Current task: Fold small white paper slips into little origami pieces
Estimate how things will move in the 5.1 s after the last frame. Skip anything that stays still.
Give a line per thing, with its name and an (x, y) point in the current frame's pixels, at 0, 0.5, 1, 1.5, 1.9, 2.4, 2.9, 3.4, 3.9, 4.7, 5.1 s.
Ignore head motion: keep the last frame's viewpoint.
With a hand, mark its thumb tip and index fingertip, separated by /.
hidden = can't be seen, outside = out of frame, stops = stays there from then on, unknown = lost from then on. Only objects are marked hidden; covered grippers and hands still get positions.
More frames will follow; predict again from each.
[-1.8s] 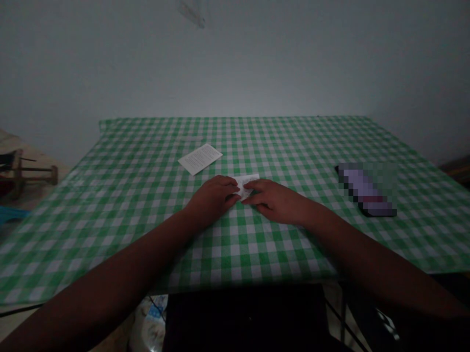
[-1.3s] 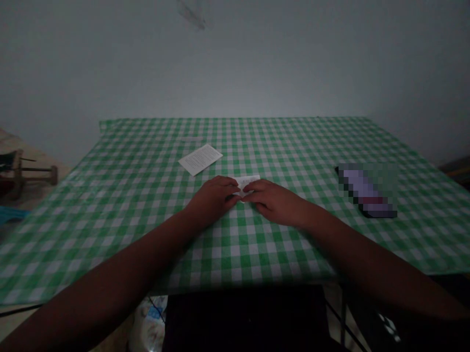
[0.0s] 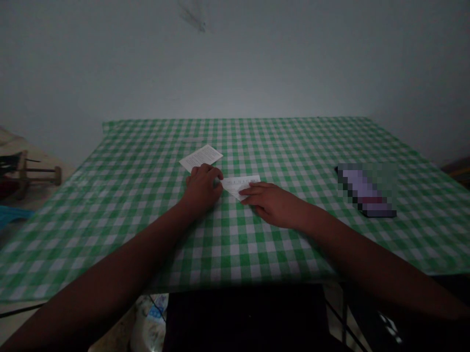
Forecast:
folded white paper slip: (240, 187) (240, 186) (239, 188) (248, 205) (245, 210) (245, 204) (243, 202) (242, 202) (239, 200) (246, 202) (242, 203)
left hand: (218, 184)/(222, 179) (235, 194)/(234, 191) (226, 186)/(233, 184) (232, 202)/(247, 203) (233, 209)/(246, 207) (232, 213)/(245, 206) (238, 218)/(240, 207) (234, 209)/(243, 197) (224, 194)/(237, 182) (240, 219)/(244, 207) (238, 211)/(247, 197)
right hand: (254, 207)/(241, 207) (253, 204)/(240, 204) (252, 208)/(239, 206) (268, 180)/(254, 181) (258, 212)/(248, 208) (255, 217)/(248, 209) (251, 209)/(249, 209) (251, 209)/(246, 203) (255, 194)/(246, 189) (254, 196)/(247, 193) (250, 208)/(248, 206)

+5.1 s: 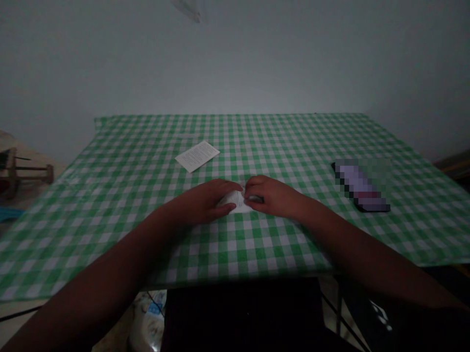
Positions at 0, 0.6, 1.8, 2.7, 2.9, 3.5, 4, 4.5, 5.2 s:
folded white paper slip: (239, 199) (239, 199) (241, 195) (240, 196) (240, 198) (238, 193) (239, 191) (239, 189) (239, 185)
left hand: (235, 208)/(244, 194) (231, 214)/(235, 204) (231, 204)/(236, 204) (232, 201)/(231, 206) (232, 205)/(235, 201) (223, 188)/(229, 174) (224, 186)/(224, 173) (225, 183)/(222, 175) (227, 185)/(226, 168)
right hand: (247, 204)/(245, 203) (249, 211)/(244, 204) (246, 202)/(249, 204) (246, 208)/(250, 209) (247, 208)/(250, 210) (254, 189)/(247, 183) (255, 187)/(250, 180) (254, 183)/(252, 178) (254, 184)/(251, 169)

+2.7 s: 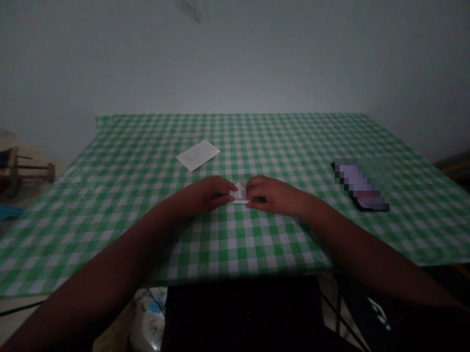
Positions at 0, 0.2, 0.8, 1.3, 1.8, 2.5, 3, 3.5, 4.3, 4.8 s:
folded white paper slip: (240, 195) (240, 197) (238, 192) (239, 190) (239, 188) (239, 184) (234, 187) (232, 190) (237, 191) (238, 190)
left hand: (232, 199)/(231, 205) (232, 203)/(235, 200) (223, 187)/(229, 173) (224, 185)/(224, 172) (225, 182)/(222, 174) (227, 184)/(227, 167) (235, 181)/(231, 173) (228, 182)/(225, 169) (228, 196)/(237, 192) (231, 201)/(240, 192)
right hand: (246, 207)/(250, 208) (247, 207)/(250, 209) (254, 188)/(247, 182) (255, 186)/(250, 179) (254, 182)/(252, 177) (254, 183)/(251, 168) (243, 186)/(243, 175) (239, 206)/(231, 196) (246, 199)/(238, 194) (248, 199)/(242, 196)

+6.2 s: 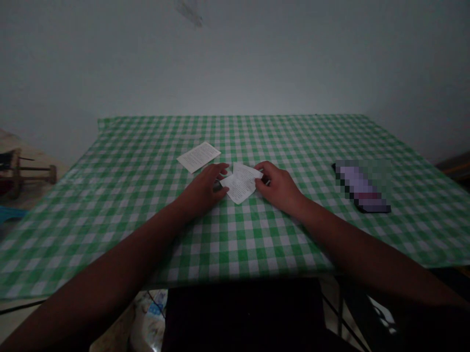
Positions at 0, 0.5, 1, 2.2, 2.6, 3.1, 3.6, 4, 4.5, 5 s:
folded white paper slip: (240, 183) (239, 188) (238, 193) (237, 201) (237, 200) (236, 199) stops
left hand: (226, 189)/(230, 169) (221, 188)/(232, 168) (230, 196)/(235, 191) (236, 209)/(241, 204) (237, 207)/(240, 198) (238, 210)/(239, 198) (237, 210)/(238, 195) (236, 209)/(237, 195) stops
right hand: (257, 182)/(253, 173) (253, 183)/(247, 180) (243, 209)/(236, 202) (243, 207)/(244, 208) (248, 202)/(241, 200) (242, 201)/(240, 203) (241, 206)/(241, 202) (241, 205)/(240, 201) (240, 203)/(237, 198) (240, 202)/(234, 195)

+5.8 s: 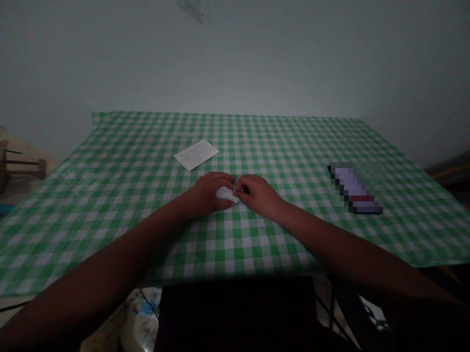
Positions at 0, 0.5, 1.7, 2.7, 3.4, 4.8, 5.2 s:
left hand: (232, 204)/(234, 191) (232, 202)/(234, 193) (233, 201)/(234, 193) (229, 202)/(231, 190) (232, 198)/(232, 190) (220, 205)/(234, 194) (219, 200)/(228, 201)
right hand: (236, 193)/(237, 194) (235, 190)/(237, 190) (241, 198)/(233, 195) (238, 213)/(233, 197) (241, 209)/(232, 198) (243, 201)/(233, 197) (244, 203)/(230, 200)

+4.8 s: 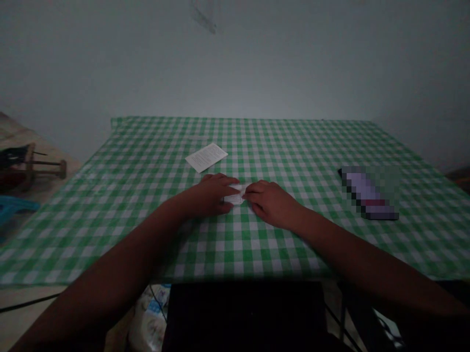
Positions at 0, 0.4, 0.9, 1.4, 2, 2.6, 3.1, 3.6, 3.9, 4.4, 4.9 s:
left hand: (228, 207)/(242, 196) (228, 201)/(236, 202) (237, 195)/(240, 193) (236, 201)/(238, 196) (235, 199)/(239, 197) (236, 199)/(238, 198) (236, 198)/(240, 195) (238, 198)/(238, 200) (238, 200)/(239, 199) (237, 203)/(238, 199) (235, 199)/(237, 198)
right hand: (251, 203)/(241, 199) (252, 205)/(238, 201) (254, 205)/(240, 202) (254, 205)/(241, 200) (251, 208)/(239, 196) (245, 214)/(239, 196) (248, 213)/(239, 196) (251, 209)/(239, 196) (251, 208)/(239, 196) (243, 200)/(239, 199) (238, 202)/(239, 196)

